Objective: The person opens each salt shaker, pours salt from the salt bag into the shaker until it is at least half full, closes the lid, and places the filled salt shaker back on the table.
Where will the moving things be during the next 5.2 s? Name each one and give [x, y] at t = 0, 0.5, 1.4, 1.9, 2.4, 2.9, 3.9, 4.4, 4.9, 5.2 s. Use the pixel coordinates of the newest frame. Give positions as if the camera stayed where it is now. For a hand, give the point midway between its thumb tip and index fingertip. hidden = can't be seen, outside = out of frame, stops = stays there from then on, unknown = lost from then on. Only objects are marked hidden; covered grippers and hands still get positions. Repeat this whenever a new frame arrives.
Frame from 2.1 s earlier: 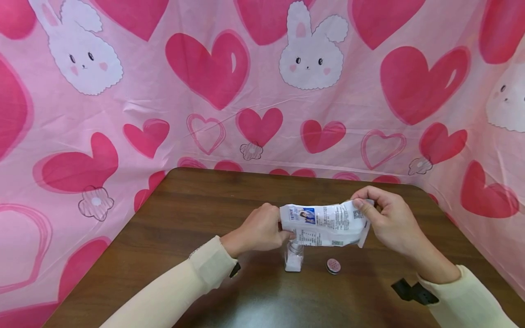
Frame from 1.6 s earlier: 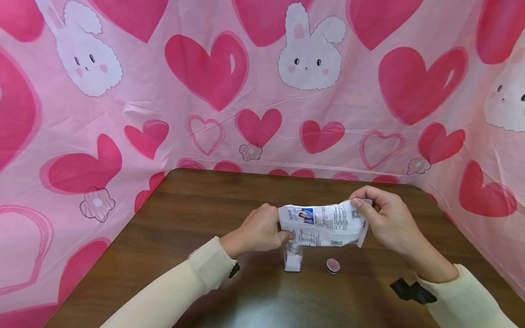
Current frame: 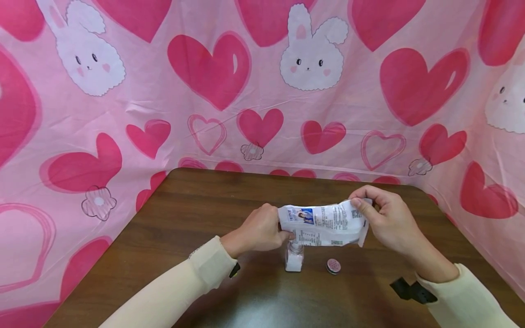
white plastic salt bag: [323, 225] [323, 225] [322, 225] [322, 225] [323, 225] [325, 225] [330, 226] [332, 227] stops
right hand: [351, 205] [351, 205] [350, 205] [350, 206] [350, 206] [354, 207] [361, 211] [365, 216] [365, 223] [364, 226]

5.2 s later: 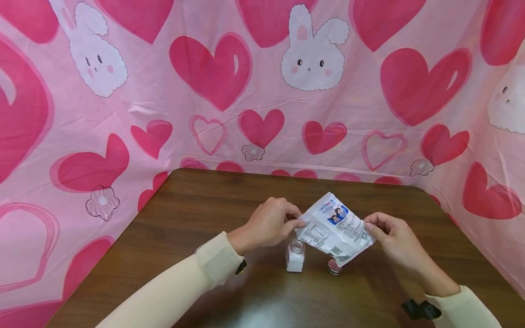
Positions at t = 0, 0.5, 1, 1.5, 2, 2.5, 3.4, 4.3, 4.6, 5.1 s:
white plastic salt bag: [335, 230] [334, 232] [333, 235] [331, 234] [321, 228] [315, 224] [316, 226] [316, 221] stops
left hand: [305, 228] [311, 224] [315, 224] [316, 220] [310, 210] [308, 206] [311, 209] [311, 201] [311, 199] [304, 196]
right hand: [365, 226] [361, 235] [360, 244] [357, 246] [342, 243] [332, 237] [328, 240] [330, 241] stops

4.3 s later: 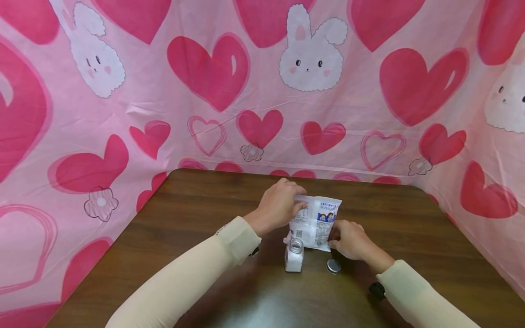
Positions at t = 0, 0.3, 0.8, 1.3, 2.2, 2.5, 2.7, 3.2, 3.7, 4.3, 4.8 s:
left hand: [308, 202] [308, 201] [301, 198] [289, 205] [282, 229] [283, 235] [283, 236] [282, 241] [282, 243] unknown
right hand: [328, 243] [330, 244] [332, 243] [334, 243] [335, 243] [335, 246] [334, 249] [332, 260] [331, 267] stops

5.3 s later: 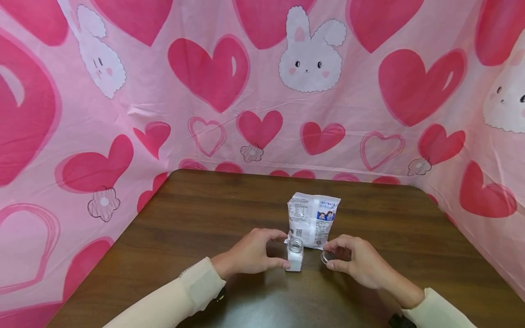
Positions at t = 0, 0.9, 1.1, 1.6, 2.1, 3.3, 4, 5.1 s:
round metal shaker lid: [327, 257] [321, 248] [318, 247] [313, 244] [307, 242] [297, 242] [297, 242] [301, 243]
right hand: [325, 260] [317, 250] [315, 250] [311, 248] [304, 246] [293, 245] [293, 246] [297, 249]

